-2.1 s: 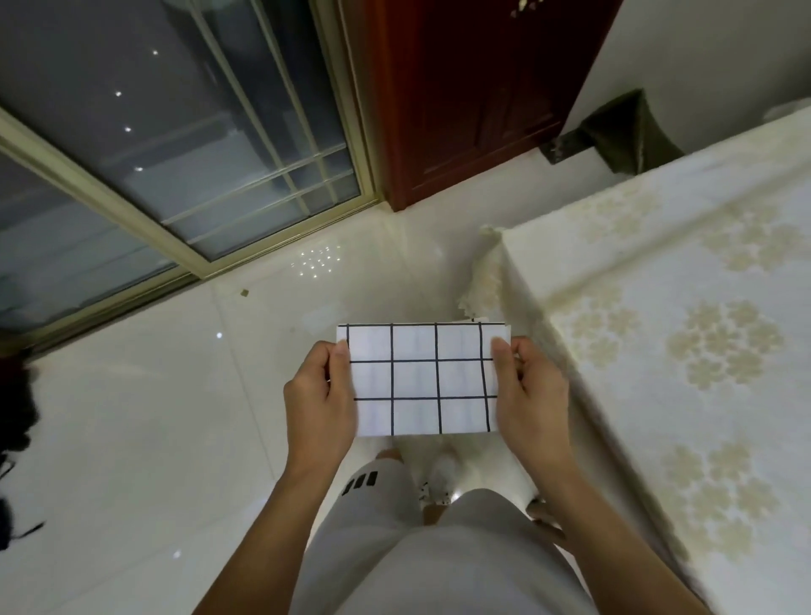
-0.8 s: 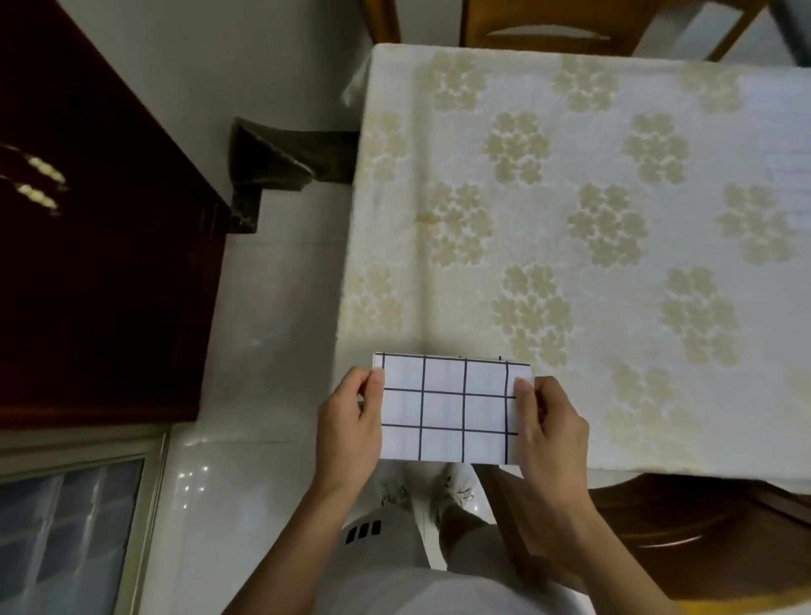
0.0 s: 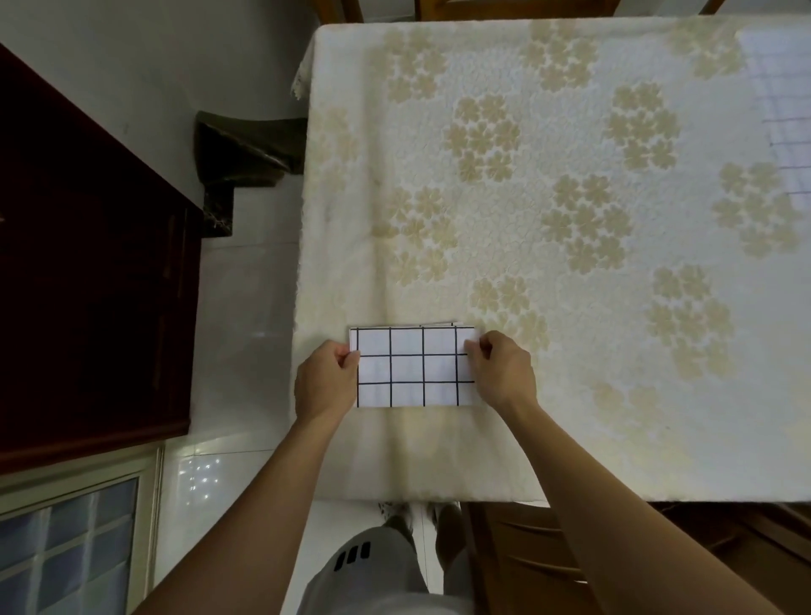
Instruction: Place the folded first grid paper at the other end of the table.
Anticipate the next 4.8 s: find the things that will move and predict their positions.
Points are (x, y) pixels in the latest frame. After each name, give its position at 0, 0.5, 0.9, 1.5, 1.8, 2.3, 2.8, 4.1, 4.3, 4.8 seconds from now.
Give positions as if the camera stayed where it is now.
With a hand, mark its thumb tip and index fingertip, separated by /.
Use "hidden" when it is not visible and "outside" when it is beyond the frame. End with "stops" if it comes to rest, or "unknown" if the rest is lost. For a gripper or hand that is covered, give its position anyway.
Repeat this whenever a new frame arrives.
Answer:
small folded grid paper: (413, 366) (414, 369) (430, 387) (430, 387) (430, 387) (430, 387) (430, 387) hidden hidden hidden
left hand: (350, 352)/(349, 358) (354, 356)/(345, 358) (344, 337)/(340, 331) (527, 314)/(500, 183) (683, 357)/(644, 171) outside unknown
right hand: (474, 341)/(480, 363) (471, 345)/(483, 350) (507, 332)/(513, 327) (667, 316)/(724, 198) outside outside unknown

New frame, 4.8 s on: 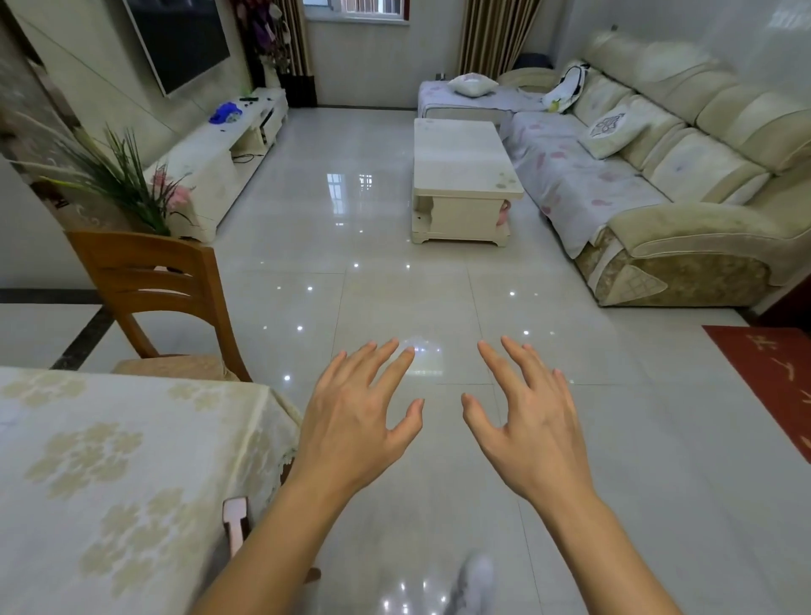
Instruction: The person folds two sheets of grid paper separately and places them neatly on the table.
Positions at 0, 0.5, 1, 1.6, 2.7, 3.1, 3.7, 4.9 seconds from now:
left hand: (415, 403)/(404, 353) (432, 257)/(415, 234) (395, 215)/(375, 205) (302, 175)/(286, 165) (204, 117)/(186, 111) (156, 124)/(134, 120) (39, 130)/(12, 127) outside
right hand: (470, 398)/(482, 344) (468, 246)/(469, 220) (410, 216)/(409, 193) (316, 164)/(316, 149) (225, 104)/(217, 99) (169, 111)/(157, 107) (51, 118)/(35, 114) outside

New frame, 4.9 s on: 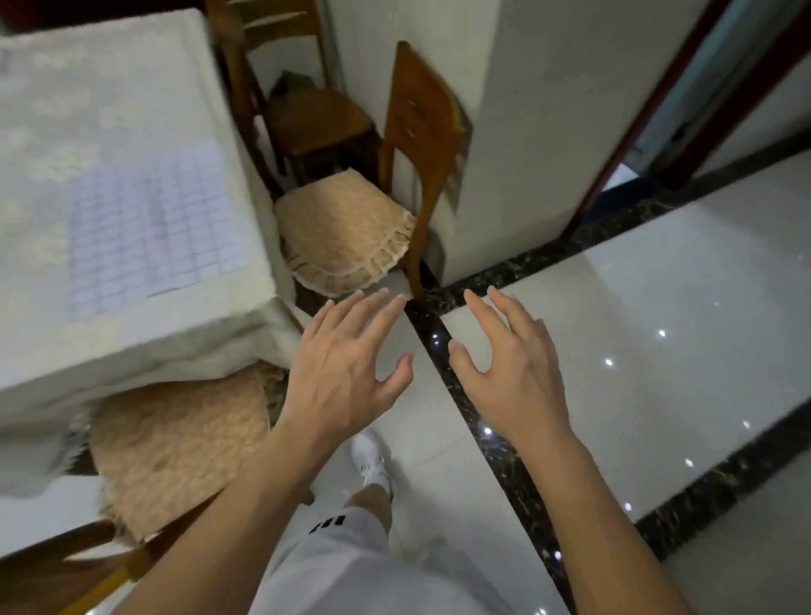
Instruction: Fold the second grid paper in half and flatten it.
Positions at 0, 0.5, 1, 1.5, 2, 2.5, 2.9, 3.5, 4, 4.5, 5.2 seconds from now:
white grid paper sheet: (155, 228) (155, 228) (155, 228) (155, 228) (155, 228) (155, 228) (155, 228) (155, 228) (135, 209) (156, 228) (140, 215)
left hand: (409, 354)/(397, 300) (273, 229)/(258, 200) (205, 208)/(187, 186) (194, 194)/(170, 183) (173, 260)/(162, 247) (144, 301)/(141, 274) (137, 294)/(143, 274) (123, 293)/(138, 271) (131, 287)/(140, 274) (132, 310)/(138, 288) (86, 254)/(88, 236)
right hand: (455, 343)/(472, 291) (301, 211)/(307, 181) (233, 179)/(232, 155) (202, 165)/(186, 150) (189, 208)/(172, 205) (181, 282)/(167, 261) (183, 287)/(170, 268) (177, 285)/(168, 261) (202, 283)/(171, 259) (240, 270)/(212, 271) (217, 225)/(174, 207)

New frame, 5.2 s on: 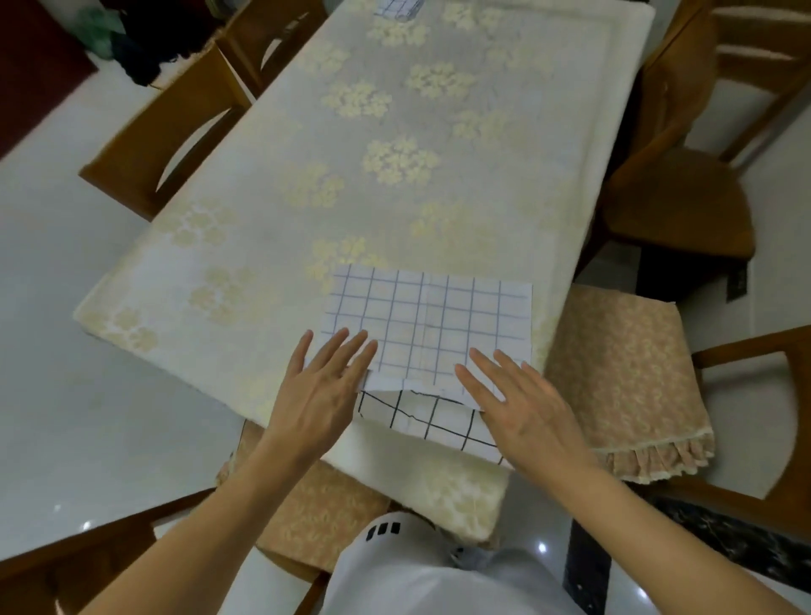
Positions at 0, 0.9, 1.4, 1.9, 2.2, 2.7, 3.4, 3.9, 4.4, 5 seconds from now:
white grid paper sheet: (428, 361) (425, 339) (424, 331) (425, 334) (422, 324) (426, 333) (426, 331) (426, 331) (415, 328) (398, 323)
left hand: (347, 380)/(364, 344) (370, 279)/(382, 255) (392, 312)/(392, 284) (395, 311)/(394, 281) (404, 327)/(403, 291) (379, 349)/(374, 316) (335, 336)/(319, 310) (317, 363)/(297, 357) (323, 355)/(307, 363) (315, 346)/(304, 347)
right hand: (498, 420)/(470, 369) (478, 279)/(476, 263) (464, 308)/(482, 280) (470, 314)/(490, 288) (437, 323)/(461, 289) (467, 357)/(495, 325) (454, 338)/(454, 300) (386, 296)/(368, 290) (341, 311)/(330, 304) (326, 316)/(323, 310)

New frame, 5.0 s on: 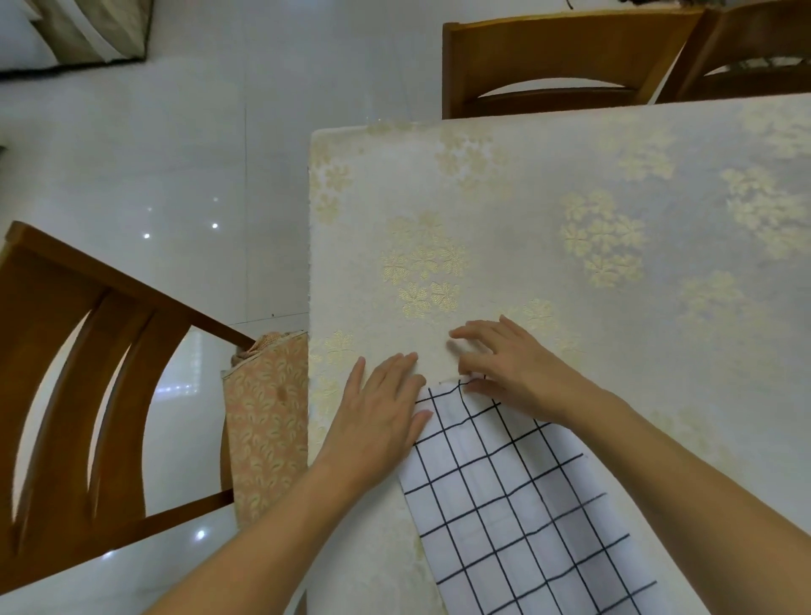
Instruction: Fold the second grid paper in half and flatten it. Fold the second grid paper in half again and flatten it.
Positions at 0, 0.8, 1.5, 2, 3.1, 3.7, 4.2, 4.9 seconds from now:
white grid paper sheet: (522, 507) (453, 449) (468, 500) (476, 516) (475, 516) (460, 513) (471, 521) (471, 509)
left hand: (425, 407)/(417, 387) (351, 342)/(377, 322) (394, 572)/(429, 536) outside/(426, 589) (448, 511)/(431, 440) (439, 530)/(435, 458) (480, 460)/(508, 437) (539, 440)/(565, 441)
right hand: (468, 388)/(473, 379) (467, 317)/(453, 305) (549, 543)/(521, 507) outside/(526, 570) (459, 495)/(488, 430) (491, 507)/(532, 459) (560, 550)/(589, 520) (564, 538)/(586, 535)

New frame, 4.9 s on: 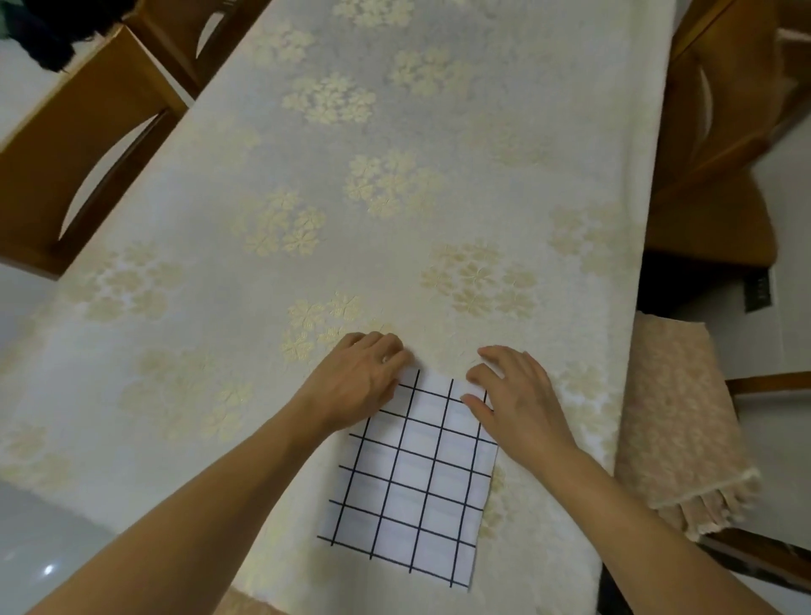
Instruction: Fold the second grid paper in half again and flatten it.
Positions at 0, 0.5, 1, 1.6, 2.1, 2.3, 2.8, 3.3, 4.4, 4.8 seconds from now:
white grid paper sheet: (416, 472) (414, 472) (416, 466) (447, 409) stops
left hand: (392, 381)/(403, 361) (402, 383)/(409, 360) (415, 378)/(416, 369) (414, 349)/(423, 331) (407, 446)/(423, 415) (406, 470)/(418, 444) (439, 401)/(438, 357) (426, 416)/(414, 361) (376, 403)/(370, 405) (382, 401)/(373, 405)
right hand: (469, 403)/(474, 385) (457, 400)/(466, 392) (446, 394)/(446, 373) (481, 354)/(473, 336) (485, 450)/(476, 418) (483, 477)/(471, 443) (454, 402)/(465, 356) (460, 420)/(486, 365) (512, 412)/(526, 417) (506, 407)/(519, 418)

